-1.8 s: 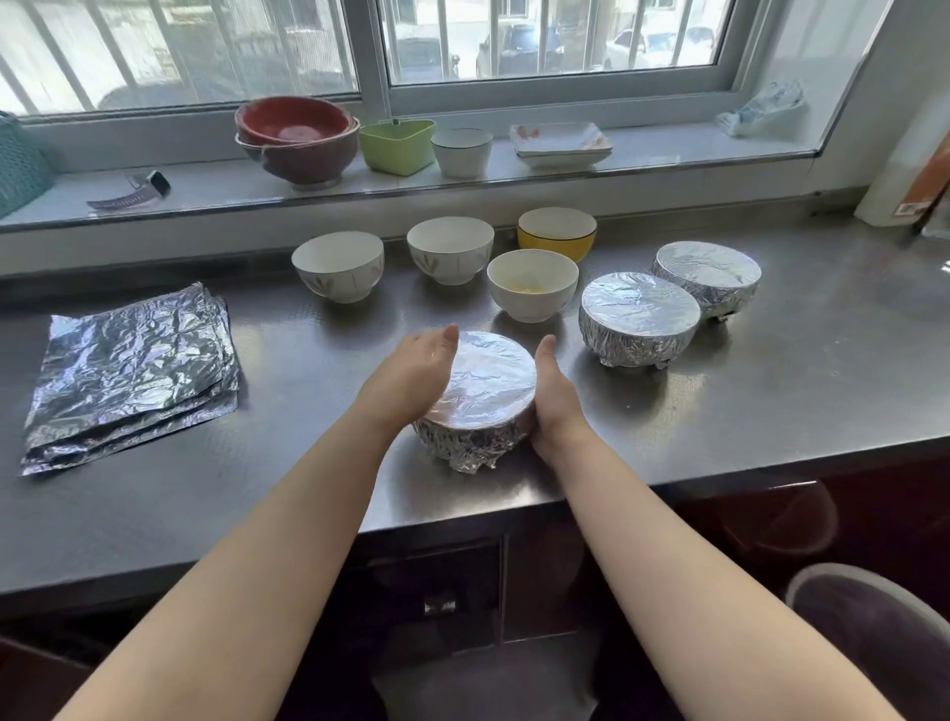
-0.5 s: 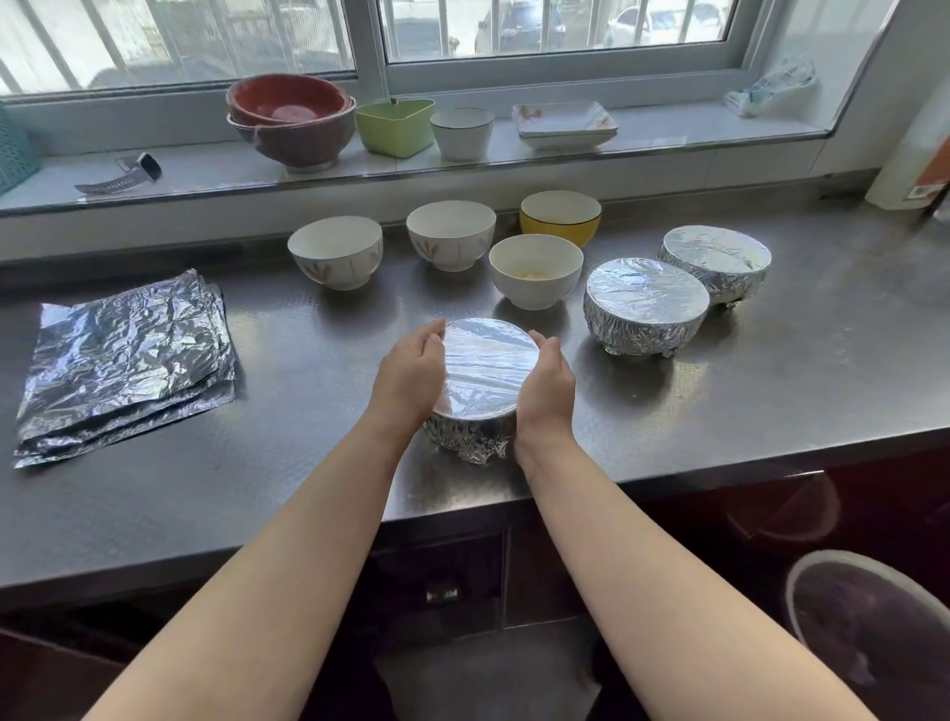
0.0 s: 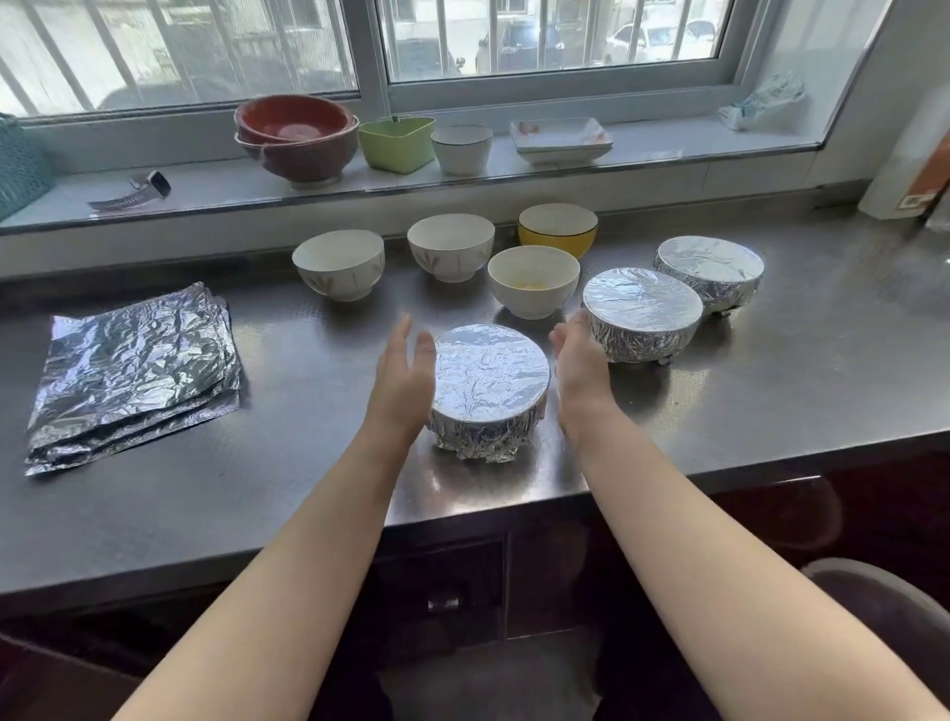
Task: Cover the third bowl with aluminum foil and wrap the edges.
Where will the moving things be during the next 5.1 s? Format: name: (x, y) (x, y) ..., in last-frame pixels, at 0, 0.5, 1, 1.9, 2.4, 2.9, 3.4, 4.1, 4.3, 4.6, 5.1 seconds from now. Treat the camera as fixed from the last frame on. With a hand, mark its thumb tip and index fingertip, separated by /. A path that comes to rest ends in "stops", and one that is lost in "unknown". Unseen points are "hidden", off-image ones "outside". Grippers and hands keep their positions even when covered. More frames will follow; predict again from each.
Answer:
large foil-covered bowl: (485, 391) (479, 392) (481, 392) (478, 383) (485, 363) (491, 378) (497, 379) (497, 379) (487, 380) (491, 379) (511, 376)
left hand: (427, 333)/(415, 316) (463, 325)/(471, 323) (457, 320)/(466, 319) (491, 441)/(433, 355) (485, 418)/(441, 338) (475, 435)/(453, 345) (467, 336)/(439, 307) (449, 313)/(452, 301) (468, 323)/(474, 315) (464, 327)/(467, 319) (470, 327)/(472, 339)
right hand: (578, 312)/(550, 331) (554, 333)/(526, 333) (560, 361)/(529, 342) (523, 349)/(496, 361) (539, 321)/(501, 333) (547, 344)/(523, 357) (562, 317)/(546, 341) (592, 335)/(587, 327) (558, 346)/(562, 339) (567, 348)/(554, 341) (565, 359)/(585, 357)

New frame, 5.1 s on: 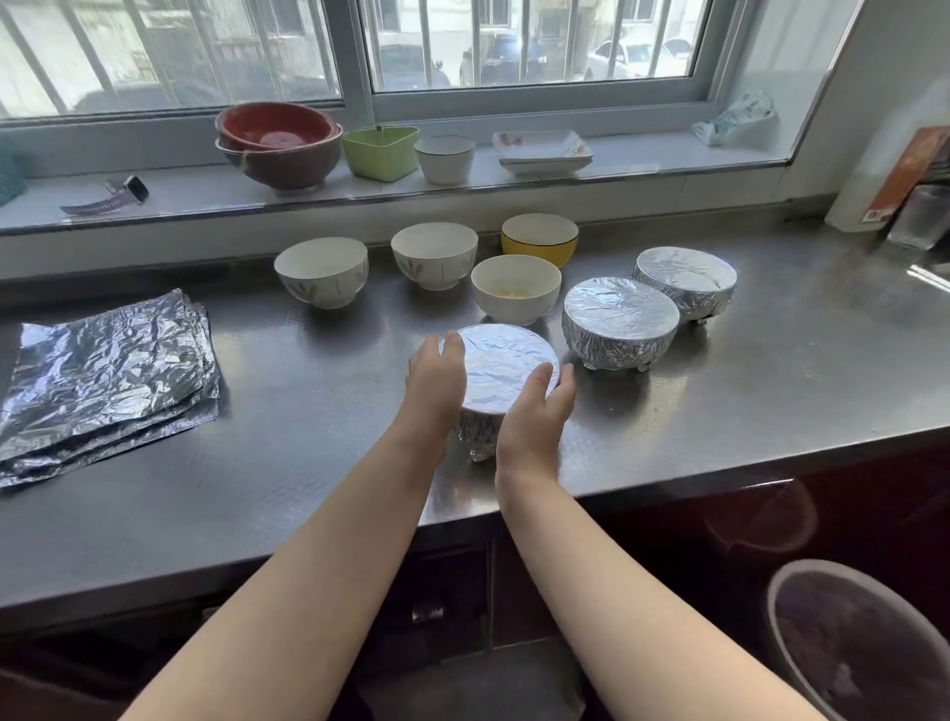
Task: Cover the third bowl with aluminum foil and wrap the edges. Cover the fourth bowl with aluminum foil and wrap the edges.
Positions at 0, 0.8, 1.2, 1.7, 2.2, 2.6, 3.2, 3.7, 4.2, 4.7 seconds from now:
large foil-covered bowl: (494, 384) (498, 369) (511, 356) (537, 349) (568, 338) (620, 326) (649, 322) stops
white bowl with yellow food: (515, 288) (515, 288) (515, 288) (515, 288) (515, 288) (515, 288) (515, 288) (515, 288) (517, 285) (471, 321)
left hand: (453, 336)/(456, 347) (455, 370)/(454, 337) (484, 376)/(471, 344) (527, 369)/(493, 335) (567, 359)/(520, 324) (615, 340)/(570, 311) (632, 337)/(586, 314) (555, 328)/(537, 313) (441, 326)/(436, 314) (396, 330)/(394, 319)
right hand: (547, 367)/(567, 364) (515, 376)/(550, 348) (547, 336)/(539, 327) (570, 326)/(556, 321) (607, 315)/(598, 307) (660, 303)/(651, 298) (697, 318)/(687, 317) (637, 272)/(624, 259) (516, 287)/(543, 300) (490, 335)/(491, 319)

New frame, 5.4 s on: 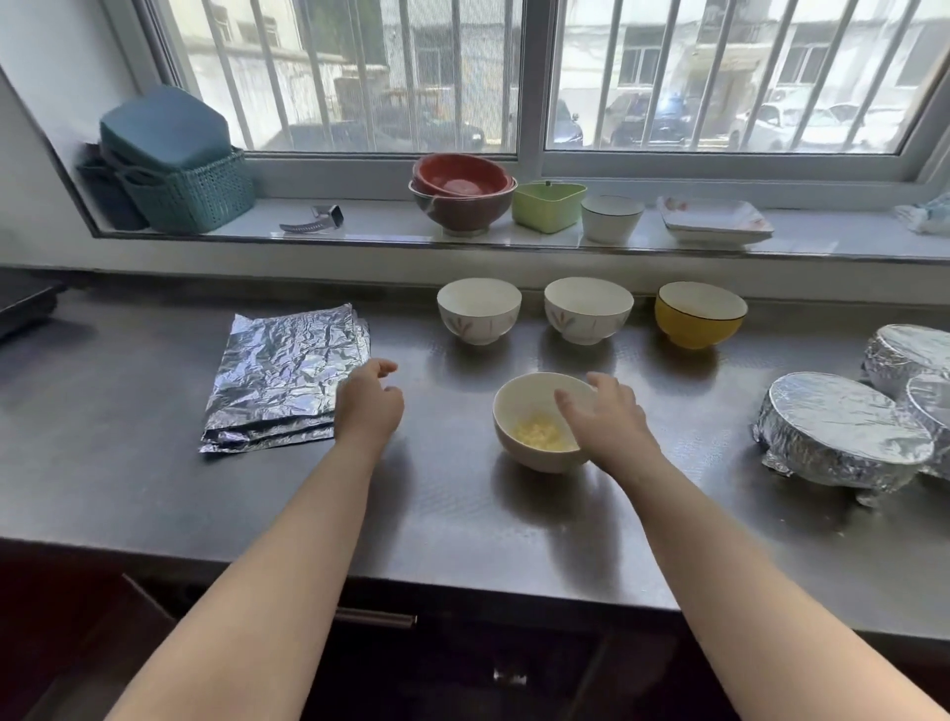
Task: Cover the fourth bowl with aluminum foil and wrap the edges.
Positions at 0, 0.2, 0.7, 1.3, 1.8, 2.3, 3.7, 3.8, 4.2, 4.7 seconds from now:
aluminum foil sheet: (287, 373) (288, 371) (282, 370) (428, 248) (560, 345) (563, 395) (546, 410) stops
left hand: (385, 391)/(393, 366) (348, 406)/(352, 367) (336, 379)/(340, 388) (401, 283)/(407, 287) (544, 396)/(546, 401) (436, 364)/(456, 406) (540, 392)/(537, 364) (540, 393)/(536, 364) (544, 396)/(539, 364) (555, 401)/(541, 366)
right hand: (560, 383)/(589, 372) (539, 376)/(559, 361) (559, 375)/(570, 365) (587, 376)/(592, 353) (650, 369)/(633, 330) (581, 410)/(575, 422) (565, 386)/(563, 362) (563, 390)/(563, 366) (568, 393)/(567, 367) (533, 433)/(555, 366)

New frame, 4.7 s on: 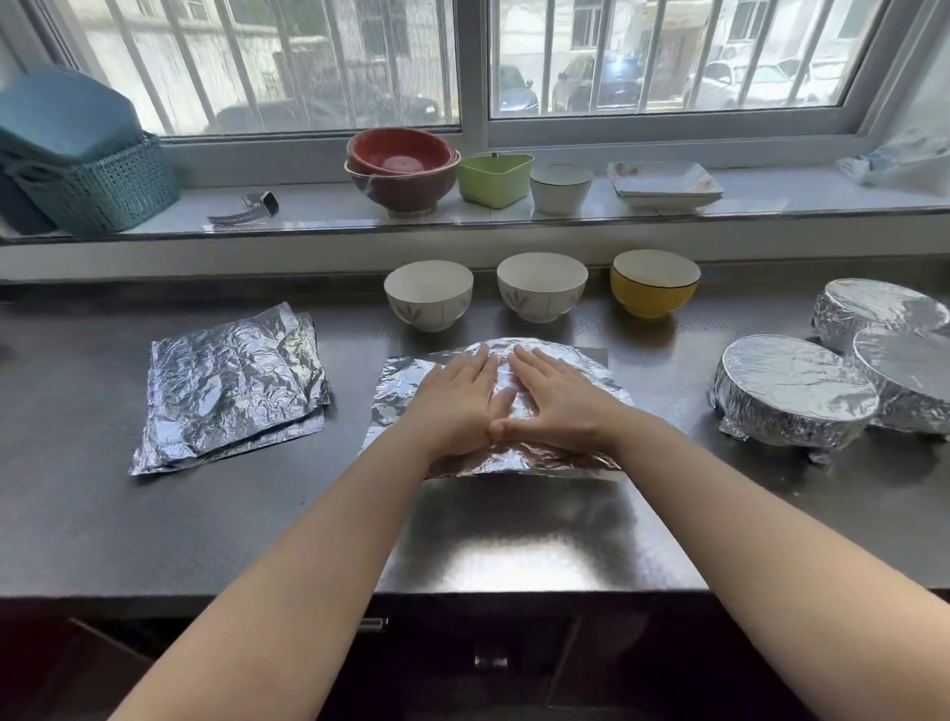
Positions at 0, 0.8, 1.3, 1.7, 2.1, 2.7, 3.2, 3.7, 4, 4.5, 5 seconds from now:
left hand: (508, 386)/(493, 350) (508, 462)/(499, 355) (515, 454)/(483, 348) (511, 463)/(474, 356) (497, 458)/(449, 351) (497, 474)/(449, 356) (490, 476)/(462, 375) (497, 469)/(454, 384) (464, 468)/(429, 369) (519, 369)/(530, 342) (524, 387)/(529, 358)
right hand: (485, 424)/(508, 350) (516, 466)/(501, 344) (510, 465)/(517, 336) (514, 461)/(529, 340) (524, 460)/(557, 353) (515, 472)/(518, 379) (504, 465)/(523, 390) (509, 461)/(533, 377) (544, 485)/(572, 380) (536, 375)/(522, 361) (541, 379)/(537, 361)

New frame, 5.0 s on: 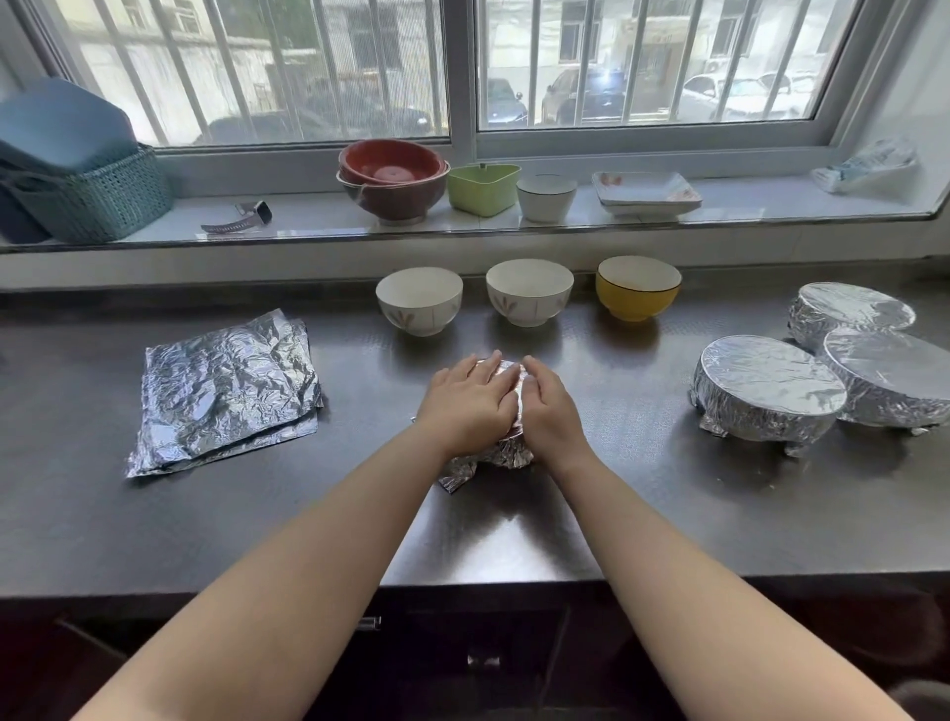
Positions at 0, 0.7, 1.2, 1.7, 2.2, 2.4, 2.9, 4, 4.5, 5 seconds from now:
left hand: (511, 387)/(516, 359) (508, 389)/(507, 367) (497, 386)/(492, 364) (480, 387)/(481, 360) (479, 388)/(480, 367) (481, 387)/(482, 366) (478, 384)/(479, 368) (474, 364)/(482, 362) (465, 369)/(474, 366) (476, 366)/(470, 397)
right hand: (528, 379)/(524, 362) (540, 392)/(525, 376) (533, 388)/(506, 388) (505, 377)/(494, 389) (518, 359)/(489, 387) (520, 366)/(492, 387) (544, 356)/(513, 412) (536, 388)/(513, 394) (523, 368)/(497, 386) (563, 367)/(563, 369)

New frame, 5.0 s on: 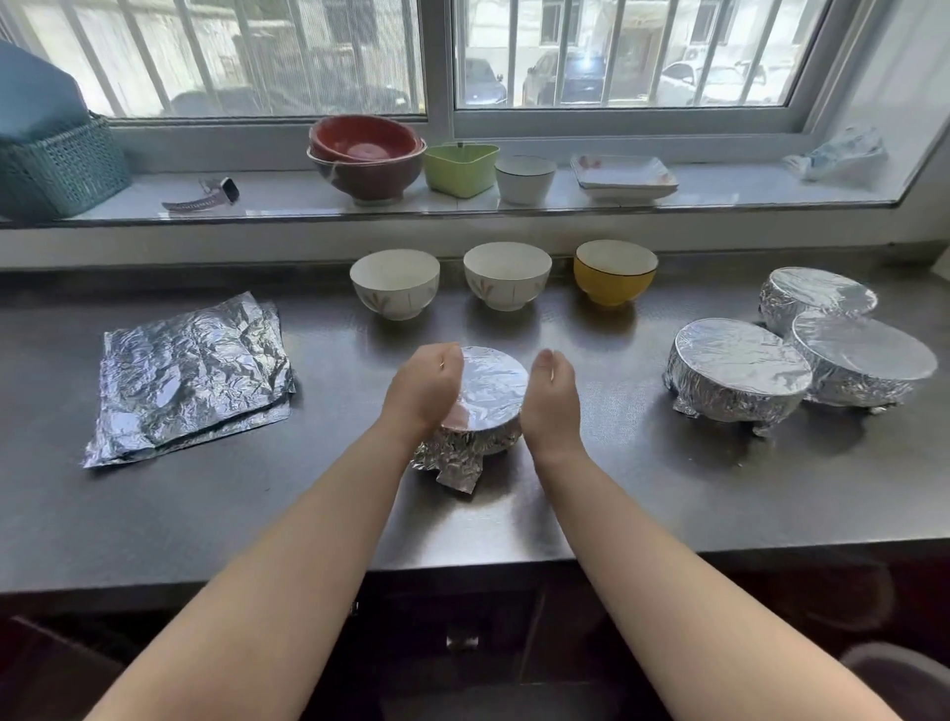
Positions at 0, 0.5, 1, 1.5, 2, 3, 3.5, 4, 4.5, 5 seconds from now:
aluminum foil sheet: (475, 407) (494, 417) (486, 416) (483, 416) (502, 413) (504, 415) (507, 422) (491, 415) stops
left hand: (453, 349)/(447, 380) (482, 358)/(466, 350) (454, 365)/(451, 351) (449, 376)/(448, 361) (485, 369)/(453, 361) (481, 368)/(474, 378) (491, 357)/(486, 340) (463, 365)/(467, 353) stops
right hand: (540, 350)/(540, 353) (530, 358)/(509, 375) (520, 359)/(492, 378) (524, 351)/(487, 379) (560, 352)/(541, 356) (547, 375)/(522, 388) (561, 360)/(542, 379) (528, 366)/(520, 352) (513, 368)/(488, 373) (526, 355)/(484, 381)

